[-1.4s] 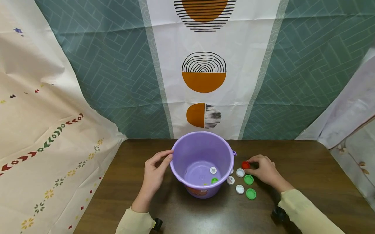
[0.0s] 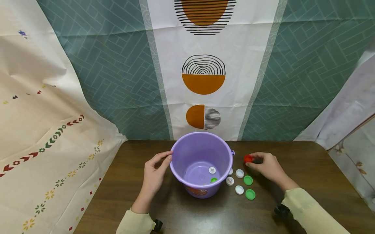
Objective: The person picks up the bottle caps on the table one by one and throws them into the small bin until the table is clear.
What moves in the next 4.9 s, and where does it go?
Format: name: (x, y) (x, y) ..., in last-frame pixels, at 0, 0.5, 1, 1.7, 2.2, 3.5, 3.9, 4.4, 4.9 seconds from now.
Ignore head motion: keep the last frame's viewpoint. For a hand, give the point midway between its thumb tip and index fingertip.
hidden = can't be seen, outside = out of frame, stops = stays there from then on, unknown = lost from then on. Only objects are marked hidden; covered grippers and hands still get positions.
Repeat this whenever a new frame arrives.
red bottle cap: (248, 159) (250, 154) (249, 148) (246, 141) (241, 139) (213, 140) (204, 142) (200, 143) (212, 177)
right hand: (247, 161) (248, 156) (247, 150) (245, 143) (239, 141) (213, 142) (204, 144) (200, 145) (200, 144)

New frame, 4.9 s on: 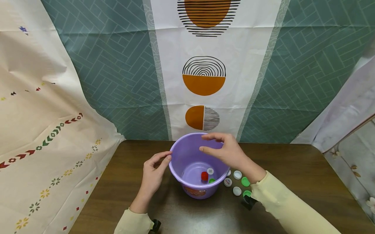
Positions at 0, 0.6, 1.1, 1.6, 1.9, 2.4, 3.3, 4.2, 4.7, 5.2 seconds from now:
green bottle cap: (246, 181) (246, 181) (246, 181) (246, 181) (246, 181) (246, 181) (247, 181) (247, 177) (250, 162) (254, 152)
right hand: (200, 145) (208, 144) (226, 144) (239, 153) (243, 160) (246, 168) (245, 181) (245, 179) (249, 165) (253, 155)

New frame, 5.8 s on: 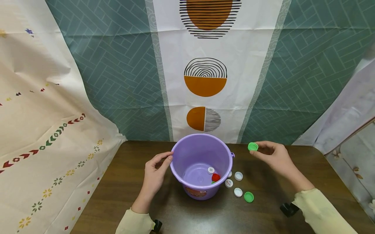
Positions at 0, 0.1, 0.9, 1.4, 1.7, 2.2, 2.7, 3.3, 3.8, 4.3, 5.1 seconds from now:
green bottle cap: (253, 147) (251, 145) (234, 137) (223, 136) (216, 140) (205, 143) (201, 144) (192, 176) stops
right hand: (252, 149) (250, 148) (233, 140) (222, 140) (215, 143) (204, 147) (201, 149) (204, 144) (213, 144) (231, 142) (245, 158)

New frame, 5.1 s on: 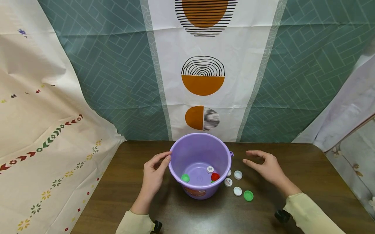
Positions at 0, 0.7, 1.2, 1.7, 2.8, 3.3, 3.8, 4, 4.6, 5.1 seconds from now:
white bottle cap: (238, 175) (238, 175) (238, 175) (238, 174) (240, 171) (242, 166) (242, 160) (243, 158) (243, 150) (235, 143)
right hand: (244, 157) (239, 169) (237, 173) (237, 175) (238, 174) (240, 168) (241, 163) (242, 160) (241, 152) (234, 146)

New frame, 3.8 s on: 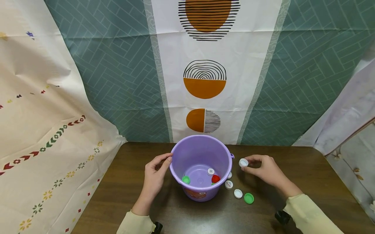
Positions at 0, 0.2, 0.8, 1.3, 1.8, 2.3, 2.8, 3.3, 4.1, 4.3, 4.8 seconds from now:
white bottle cap: (243, 162) (244, 160) (244, 152) (237, 146) (224, 143) (211, 146) (207, 148) (205, 182) stops
right hand: (242, 165) (242, 163) (242, 155) (235, 148) (223, 146) (209, 150) (205, 151) (204, 151) (215, 149) (223, 148) (245, 159)

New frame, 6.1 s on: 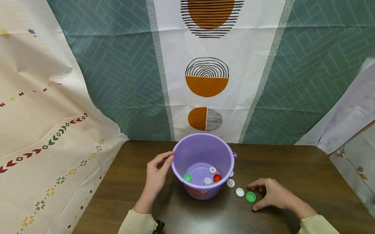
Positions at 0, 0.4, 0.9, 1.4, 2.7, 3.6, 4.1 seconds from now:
green bottle cap: (251, 197) (251, 197) (251, 196) (251, 194) (253, 172) (247, 155) (237, 145)
right hand: (249, 198) (249, 198) (248, 198) (248, 196) (251, 174) (245, 156) (236, 146)

